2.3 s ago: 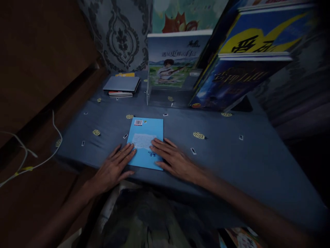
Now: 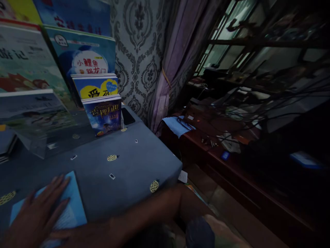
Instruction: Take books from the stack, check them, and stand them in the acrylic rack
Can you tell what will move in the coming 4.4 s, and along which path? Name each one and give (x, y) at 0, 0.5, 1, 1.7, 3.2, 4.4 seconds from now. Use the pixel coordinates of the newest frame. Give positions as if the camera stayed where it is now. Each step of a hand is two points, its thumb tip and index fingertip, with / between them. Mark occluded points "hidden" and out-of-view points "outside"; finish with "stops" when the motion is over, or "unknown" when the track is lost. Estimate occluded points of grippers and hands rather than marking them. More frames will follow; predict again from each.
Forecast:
blue paperback with a girl in a straw hat on the cover: hidden hidden outside (54, 191) (71, 189) (71, 187)

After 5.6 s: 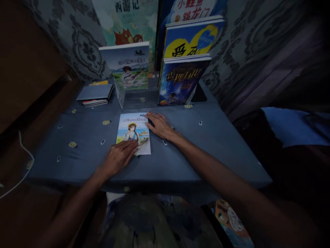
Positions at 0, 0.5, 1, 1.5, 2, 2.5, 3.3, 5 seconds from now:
blue paperback with a girl in a straw hat on the cover: (134, 133) (135, 133) (132, 138) (130, 136) (129, 136) (131, 138) (133, 142) (123, 115)
left hand: (136, 149)/(140, 144) (137, 153)/(140, 148) (133, 141)/(126, 140) (142, 143)/(139, 141) (141, 142)/(140, 140) (137, 141)/(134, 135) (129, 132)/(122, 131) (102, 108)/(114, 113)
right hand: (146, 124)/(144, 117) (147, 123)/(144, 116) (151, 116)/(147, 116) (150, 117)/(147, 119) (148, 119)/(147, 119) (147, 132)/(144, 120) (148, 128)/(146, 118) (138, 122)/(136, 118)

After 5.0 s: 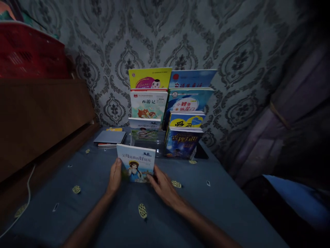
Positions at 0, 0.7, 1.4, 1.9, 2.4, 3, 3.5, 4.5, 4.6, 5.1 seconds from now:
blue paperback with a girl in a straw hat on the cover: (136, 165) (143, 125) (145, 129) stops
left hand: (121, 157)/(127, 160) (131, 126)/(131, 122) (134, 125)/(133, 123) (132, 123)/(134, 124) (132, 122)/(134, 123) (132, 122)/(134, 121) (132, 122)/(134, 122) (131, 127)/(132, 127) (130, 128)/(132, 128) (121, 146)/(115, 138)
right hand: (148, 175)/(146, 170) (157, 127)/(155, 126) (159, 126)/(157, 126) (159, 125)/(156, 124) (158, 125)/(156, 124) (157, 126)/(156, 124) (158, 126)/(156, 124) (158, 131)/(155, 128) (158, 131)/(155, 128) (154, 155)/(149, 149)

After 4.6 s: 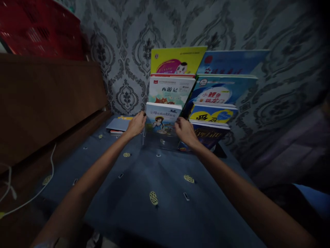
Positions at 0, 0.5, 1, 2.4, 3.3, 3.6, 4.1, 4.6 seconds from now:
plain gray notebook: (119, 125) (122, 126) (121, 128) (150, 177) stops
left hand: (144, 118)/(146, 118) (133, 136)/(127, 127) (124, 135)/(126, 132) (138, 177)/(145, 172) (131, 166)/(137, 160) (130, 167)/(137, 161) (119, 196)/(130, 184) (125, 192)/(130, 185)
right hand: (175, 124)/(172, 120) (170, 148)/(164, 142) (166, 161)/(160, 160) (156, 174)/(150, 169) (157, 179)/(154, 166) (165, 180)/(161, 167) (164, 180)/(160, 169) (158, 204)/(153, 184)

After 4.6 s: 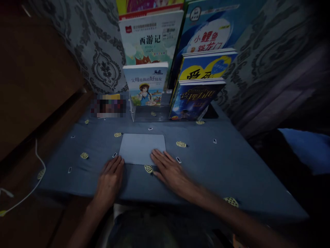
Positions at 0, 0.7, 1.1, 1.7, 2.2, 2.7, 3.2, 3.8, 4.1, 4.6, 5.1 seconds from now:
plain gray notebook: (143, 149) (142, 148) (145, 147) (148, 141) (149, 149) stops
left hand: (121, 167)/(126, 161) (136, 161)/(144, 155) (138, 158)/(142, 157) (132, 136)/(129, 142) (136, 138)/(140, 133) (138, 137)/(140, 131) (136, 159)/(140, 154) (136, 171)/(141, 165) (143, 177)/(150, 170) (135, 152)/(138, 144) (138, 140)/(138, 140)
right hand: (154, 171)/(148, 155) (163, 169)/(158, 156) (167, 155)/(160, 149) (167, 135)/(166, 136) (149, 143)/(143, 138) (158, 137)/(155, 129) (158, 137)/(155, 129) (161, 163)/(154, 150) (156, 180)/(145, 169) (163, 159)/(157, 150) (165, 150)/(160, 140)

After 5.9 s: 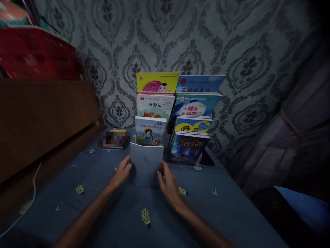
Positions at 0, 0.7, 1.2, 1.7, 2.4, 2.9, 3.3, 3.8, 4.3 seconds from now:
plain gray notebook: (146, 165) (146, 160) (149, 120) (151, 124) (151, 129) (150, 132) stops
left hand: (132, 165)/(139, 160) (136, 162)/(141, 157) (136, 124)/(140, 120) (138, 126)/(141, 125) (138, 130)/(138, 130) (137, 132)/(139, 131) (137, 131)/(139, 130) (137, 132)/(139, 131) (127, 141)/(129, 136)
right hand: (158, 171)/(156, 160) (155, 166)/(153, 159) (161, 131)/(161, 124) (160, 132)/(159, 128) (162, 134)/(161, 126) (160, 135)/(163, 126) (159, 137)/(163, 127) (159, 138)/(163, 127) (155, 163)/(155, 150)

